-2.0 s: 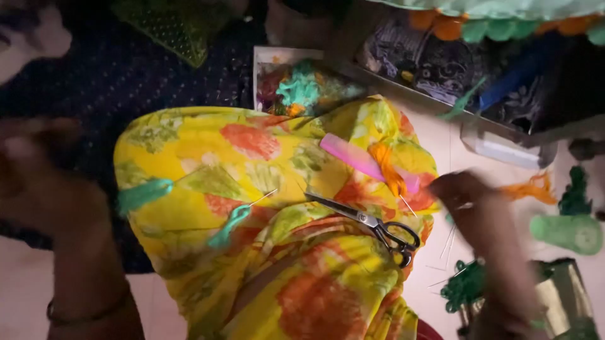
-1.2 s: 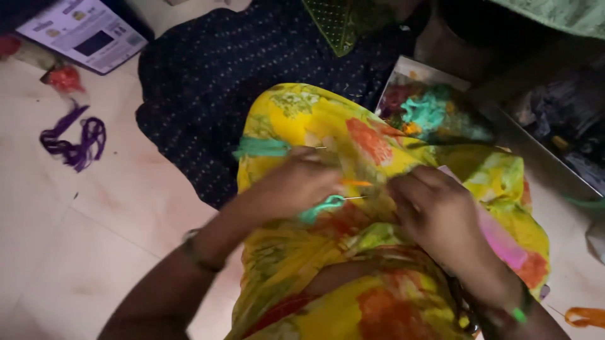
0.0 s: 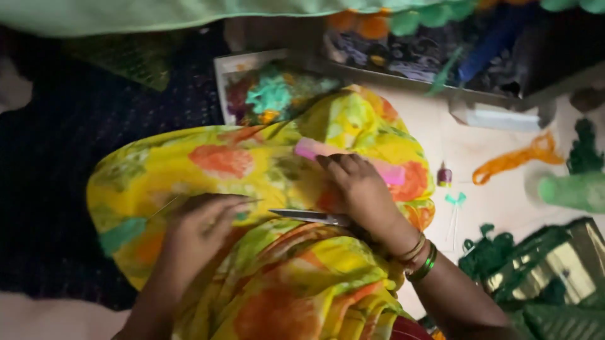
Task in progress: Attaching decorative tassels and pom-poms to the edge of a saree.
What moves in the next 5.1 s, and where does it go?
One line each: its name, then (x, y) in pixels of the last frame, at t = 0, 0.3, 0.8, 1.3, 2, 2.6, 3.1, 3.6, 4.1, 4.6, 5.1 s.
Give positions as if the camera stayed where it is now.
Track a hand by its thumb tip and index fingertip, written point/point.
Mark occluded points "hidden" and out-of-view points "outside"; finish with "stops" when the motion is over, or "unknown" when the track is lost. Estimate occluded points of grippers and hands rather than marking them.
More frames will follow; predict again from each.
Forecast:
pink plastic comb: (348, 161) (362, 162) (445, 189) (415, 188) (391, 193) (389, 192) (403, 179) (401, 169) (337, 205) stops
teal thread bundle: (241, 215) (272, 162) (337, 180) (383, 192) (378, 187) (376, 185) (376, 181) (331, 149) (355, 144) (372, 130) (383, 114)
left hand: (234, 212)/(242, 204) (273, 149)/(276, 139) (425, 178)/(430, 171) (370, 199)/(372, 199) (367, 198)/(369, 196) (361, 192)/(366, 191) (356, 191)/(361, 191) (354, 147)/(352, 141) (376, 159)/(377, 127) (341, 158)/(329, 169) (366, 145)/(358, 140)
right hand: (330, 195)/(320, 158) (381, 182)/(373, 160) (437, 218)/(433, 206) (415, 211)/(426, 200) (405, 219)/(411, 203) (402, 218)/(409, 205) (415, 210)/(425, 199) (429, 207)/(433, 184) (377, 140)/(372, 128) (433, 97)/(432, 90) (418, 96)/(421, 95)

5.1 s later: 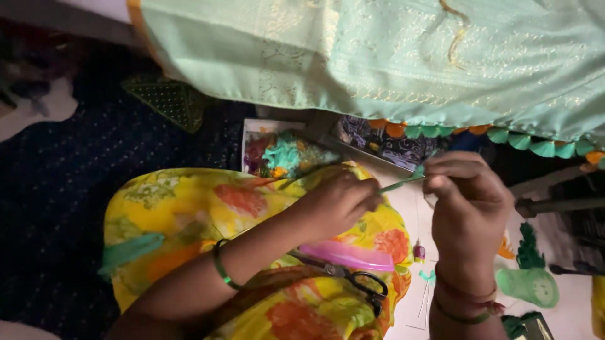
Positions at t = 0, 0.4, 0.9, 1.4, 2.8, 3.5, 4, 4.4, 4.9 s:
teal thread bundle: (399, 184) (366, 192) (391, 196) (402, 193) hidden hidden hidden (345, 172) (358, 172)
mint green saree with tassels: (378, 59) (378, 59) (378, 59) (378, 59) (362, 55) (353, 50) (356, 47) (353, 49) (367, 51)
sewing needle: hidden hidden (406, 185) (436, 175) hidden hidden hidden hidden hidden
left hand: (381, 206)/(373, 201) (394, 208)/(392, 174) (375, 190)/(381, 170) (377, 218)/(381, 220) (342, 171)/(348, 168) (346, 167)/(352, 176) (360, 167)/(363, 170) (352, 146)/(363, 164) (358, 150)/(362, 172)
right hand: (432, 178)/(434, 178) (393, 189)/(395, 179) (426, 181)/(425, 179) (460, 168)/(456, 166) (373, 177)/(363, 165) (359, 174)/(358, 162) (404, 162)/(417, 149) (371, 161)/(382, 157) (405, 148)/(410, 151)

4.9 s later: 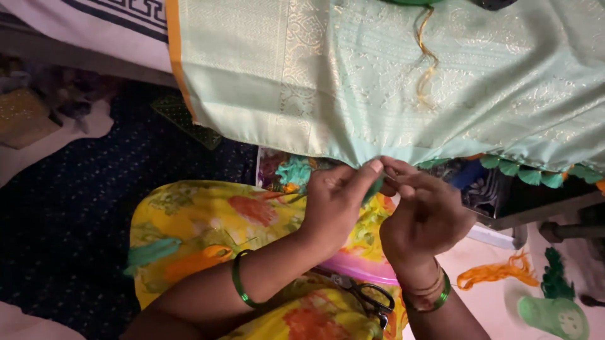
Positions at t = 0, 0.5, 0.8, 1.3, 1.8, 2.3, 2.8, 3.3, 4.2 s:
pink plastic comb: (359, 267) (359, 267) (359, 267) (359, 267) (359, 267) (359, 267) (401, 234) (427, 207) (437, 225)
teal thread bundle: (373, 189) (378, 166) (403, 164) (359, 177) (350, 184) (362, 175) (359, 184) (355, 178) (352, 187)
mint green saree with tassels: (388, 83) (380, 83) (383, 83) (382, 78) (381, 81) (373, 119) (383, 117) (392, 97) (401, 91)
left hand: (374, 168)/(377, 189) (371, 156)/(383, 161) (369, 166)/(376, 167) (355, 178)/(370, 180) (342, 177)/(341, 173) (372, 164)/(364, 164) (373, 167)/(369, 170) (363, 164)/(348, 174) (364, 164)/(366, 165)
right hand: (420, 168)/(425, 172) (451, 144)/(462, 148) (479, 148)/(491, 151) (348, 237)/(356, 217) (362, 168)/(358, 179) (369, 243)/(365, 232) (407, 229)/(399, 219) (423, 208)/(406, 190) (415, 217)/(401, 208)

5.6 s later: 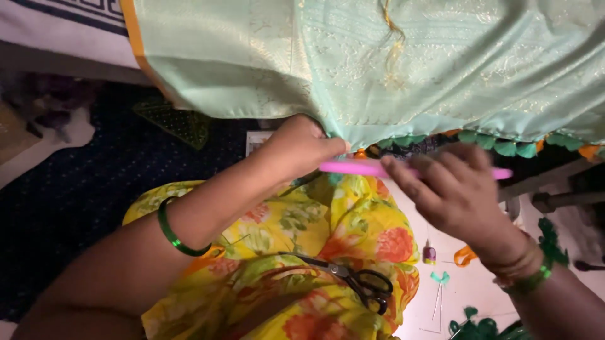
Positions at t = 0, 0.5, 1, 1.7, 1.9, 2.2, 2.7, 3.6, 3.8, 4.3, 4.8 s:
pink plastic comb: (414, 171) (352, 236) (346, 263) stops
teal thread bundle: (336, 177) (338, 170) (341, 171) (346, 162) (343, 171) (340, 183) hidden hidden (348, 174) (344, 170) hidden
mint green saree with tassels: (369, 70) (364, 65) (367, 66) (367, 66) (375, 68) (373, 65) (371, 63) (369, 65) (369, 67) (358, 71) (356, 71)
left hand: (345, 148)/(342, 150) (342, 158)/(348, 166) (339, 174)/(350, 185) (346, 169)/(343, 166) (346, 169)/(336, 160) (346, 166)/(348, 174) (343, 159)/(343, 151) (342, 156)/(347, 151) (342, 164)/(349, 165) (334, 155)/(344, 161) (341, 159)/(349, 158)
right hand: (410, 179)/(387, 158) (370, 253)/(350, 232) (362, 160)/(352, 182) (368, 148)/(361, 168) (355, 157)/(345, 161) (350, 170)/(337, 173) (376, 118)/(376, 114) (370, 171)/(367, 170) (340, 218)/(340, 220) (542, 211)/(546, 205) (346, 203)/(333, 162)

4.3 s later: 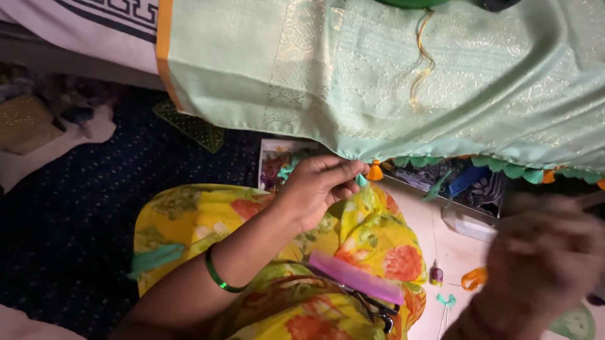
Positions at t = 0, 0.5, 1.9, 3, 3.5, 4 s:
mint green saree with tassels: (383, 83) (381, 82) (407, 71) (391, 66) (409, 70) (402, 70)
left hand: (353, 166)/(362, 171) (358, 169)/(367, 168) (370, 170)/(376, 163) (354, 165)/(355, 161) (345, 159)/(345, 154) (353, 170)/(354, 167)
right hand: (568, 240)/(572, 234) (363, 215)/(354, 174) (396, 144)/(391, 133) (389, 163)/(384, 154) (356, 149)/(341, 131) (379, 174)/(384, 161)

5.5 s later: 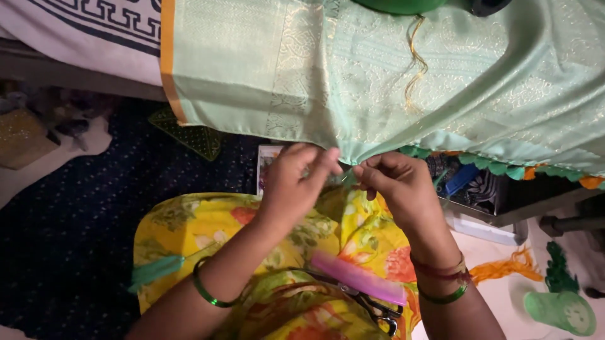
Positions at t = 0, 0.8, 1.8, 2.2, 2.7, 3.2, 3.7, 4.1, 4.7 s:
left hand: (333, 150)/(329, 159) (327, 167)/(325, 166) (333, 174)/(335, 166) (345, 187)/(341, 185) (345, 183)/(342, 176) (342, 181)/(339, 175) (338, 201)/(345, 192) (338, 192)/(342, 179) (332, 182)/(334, 177)
right hand: (360, 171)/(358, 170) (354, 174)/(355, 172) (355, 180)/(358, 180) (354, 176)/(359, 176) (363, 177)/(362, 170) (362, 182)/(356, 169) (374, 166)/(371, 164) (363, 186)/(364, 182) (364, 190)/(365, 182)

